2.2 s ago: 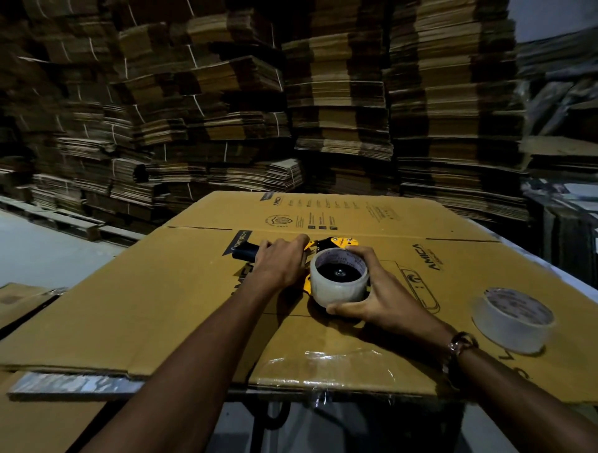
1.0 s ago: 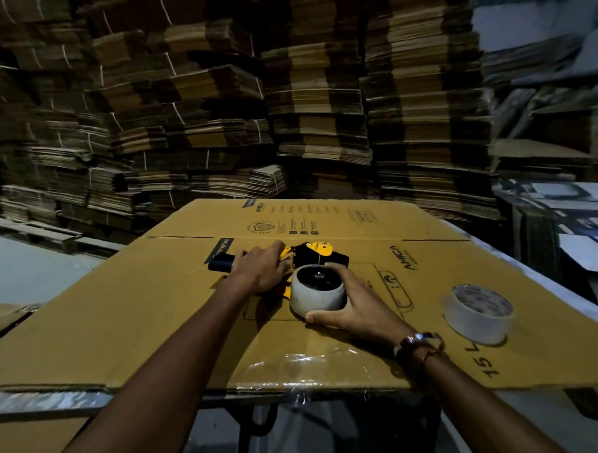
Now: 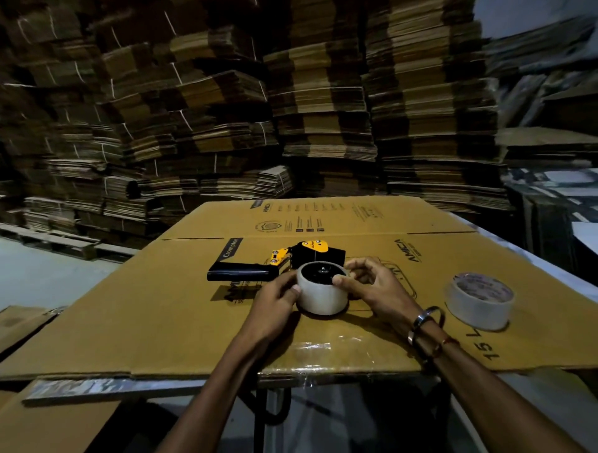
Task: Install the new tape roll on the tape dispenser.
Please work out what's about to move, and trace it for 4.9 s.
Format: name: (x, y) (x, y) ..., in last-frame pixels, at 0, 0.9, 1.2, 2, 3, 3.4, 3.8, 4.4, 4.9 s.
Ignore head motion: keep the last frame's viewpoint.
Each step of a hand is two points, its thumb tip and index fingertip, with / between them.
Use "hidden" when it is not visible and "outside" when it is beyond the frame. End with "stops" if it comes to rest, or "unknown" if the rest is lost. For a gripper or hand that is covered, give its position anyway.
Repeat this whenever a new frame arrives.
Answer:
left hand: (299, 285)/(306, 267) (347, 289)/(294, 268) (335, 304)/(301, 277) (348, 290)/(311, 263) (297, 292)/(293, 281) (328, 287)/(295, 273) (328, 291)/(288, 261) (329, 288)/(297, 258) (337, 283)/(294, 259)
right hand: (338, 281)/(343, 267) (335, 291)/(344, 278) (337, 289)/(347, 279) (346, 278)/(346, 279) (329, 297)/(339, 270) (323, 294)/(338, 272) (325, 304)/(333, 270) (322, 296)/(337, 273) (328, 295)/(336, 292)

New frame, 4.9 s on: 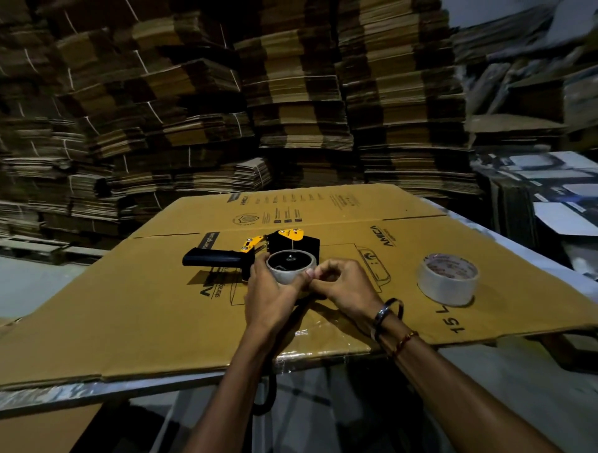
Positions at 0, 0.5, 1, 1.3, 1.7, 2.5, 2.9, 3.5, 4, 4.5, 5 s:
left hand: (312, 271)/(270, 249) (299, 280)/(276, 248) (306, 276)/(276, 248) (302, 278)/(275, 247) (294, 283)/(283, 250) (269, 269)/(268, 245) (287, 285)/(272, 282) (282, 281)/(271, 279) (275, 277)/(271, 275) (270, 282)/(269, 285) (272, 282)/(270, 284)
right hand: (305, 283)/(313, 279) (293, 287)/(313, 263) (299, 283)/(312, 261) (295, 284)/(312, 254) (297, 284)/(313, 263) (318, 280)/(297, 262) (300, 286)/(290, 271) (296, 284)/(288, 268) (287, 288)/(283, 270) stops

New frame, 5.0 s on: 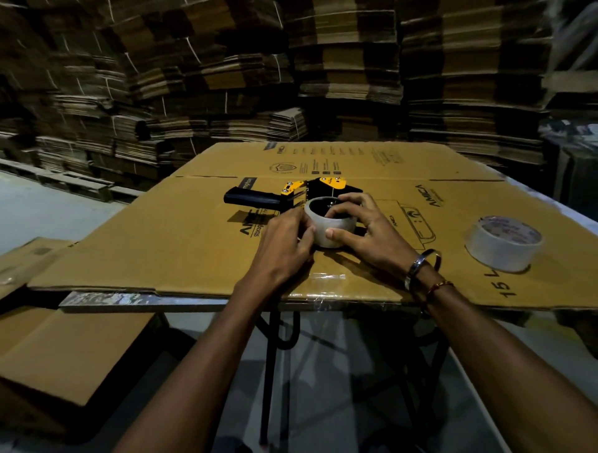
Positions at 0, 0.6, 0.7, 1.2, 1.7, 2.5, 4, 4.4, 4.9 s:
clear tape roll: (329, 221) (329, 222) (329, 222) (330, 221) (329, 221) (330, 222) (330, 220) (341, 216) (340, 213)
yellow and black tape dispenser: (297, 195) (297, 195) (297, 195) (297, 195) (297, 195) (297, 195) (299, 200) (296, 210) (328, 238)
left hand: (313, 226)/(310, 228) (315, 230)/(310, 227) (319, 230)/(310, 227) (313, 227)/(312, 229) (313, 224)/(310, 225) (300, 215)/(307, 227) (278, 198)/(271, 179) (277, 211)/(266, 213) (363, 254)/(335, 258)
right hand: (328, 232)/(326, 216) (328, 232)/(325, 216) (328, 231)/(326, 216) (323, 233)/(325, 217) (327, 231)/(328, 215) (326, 232)/(326, 217) (328, 233)/(330, 213) (334, 227)/(346, 198) (335, 213)/(345, 201)

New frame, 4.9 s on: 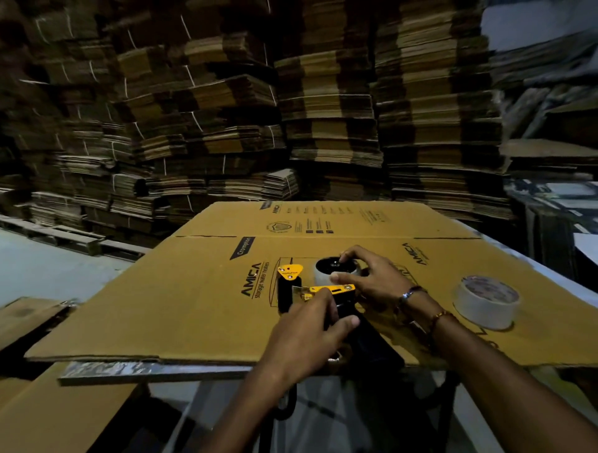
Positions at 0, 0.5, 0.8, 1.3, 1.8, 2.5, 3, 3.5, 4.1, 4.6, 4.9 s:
clear tape roll: (336, 275) (333, 268) (335, 274) (334, 269) (320, 274) (315, 273) (315, 273) (320, 274) stops
yellow and black tape dispenser: (327, 301) (351, 304) (351, 307) (334, 309) (342, 308) (340, 303) (339, 305) (341, 303) (342, 304) (347, 302) (350, 302)
left hand: (361, 319)/(335, 322) (377, 284)/(370, 292) (320, 256)/(321, 252) (321, 264)/(323, 272) (314, 270)/(312, 271) (313, 274)/(314, 274) (314, 274)/(309, 271) stops
right hand: (332, 275)/(340, 264) (339, 276)/(336, 262) (338, 255)/(339, 253) (318, 272)/(330, 314) (352, 298)/(346, 268) (335, 288)/(342, 276) (335, 283)/(342, 280) (339, 291)/(341, 286) (345, 309)/(346, 302) (348, 306)/(356, 318) (353, 309)/(371, 324)

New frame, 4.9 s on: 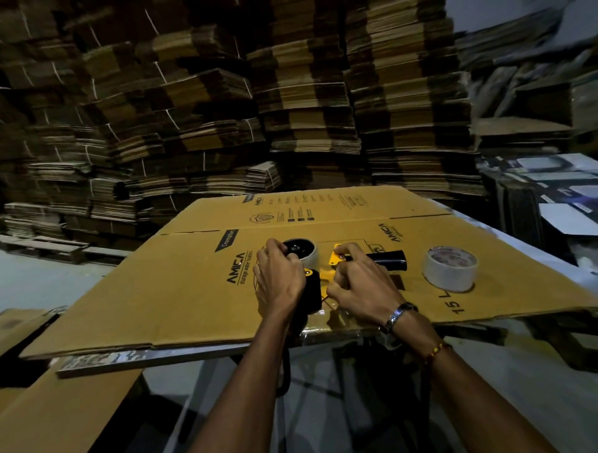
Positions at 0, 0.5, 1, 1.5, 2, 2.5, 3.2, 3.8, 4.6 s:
left hand: (288, 255)/(286, 249) (288, 255)/(285, 249) (288, 253)/(286, 248) (287, 259)/(281, 259) (332, 349)/(322, 332) (302, 344)/(304, 345) (286, 322)/(284, 328) (274, 302)/(272, 305) (274, 295)/(271, 297)
right hand: (328, 283)/(345, 295) (332, 297)/(347, 309) (341, 308)/(360, 321) (329, 317)/(347, 333) (318, 315)/(332, 333) (294, 311)/(319, 325) (351, 254)/(351, 260) (349, 254)/(349, 260) (348, 266)/(340, 244)

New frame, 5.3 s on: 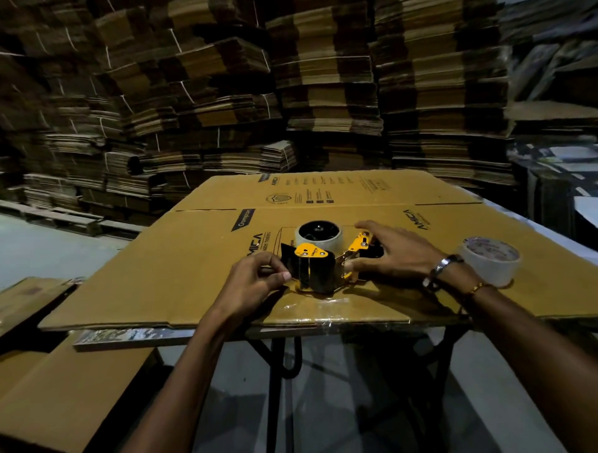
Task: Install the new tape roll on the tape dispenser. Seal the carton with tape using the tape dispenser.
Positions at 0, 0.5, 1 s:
clear tape roll: (319, 239) (321, 228) (328, 204)
yellow and black tape dispenser: (340, 264) (331, 253) (339, 230)
left hand: (288, 275)/(285, 277) (274, 253)/(274, 254) (247, 212)/(250, 221)
right hand: (343, 265)/(354, 225) (356, 264)/(354, 263) (364, 243)/(367, 248)

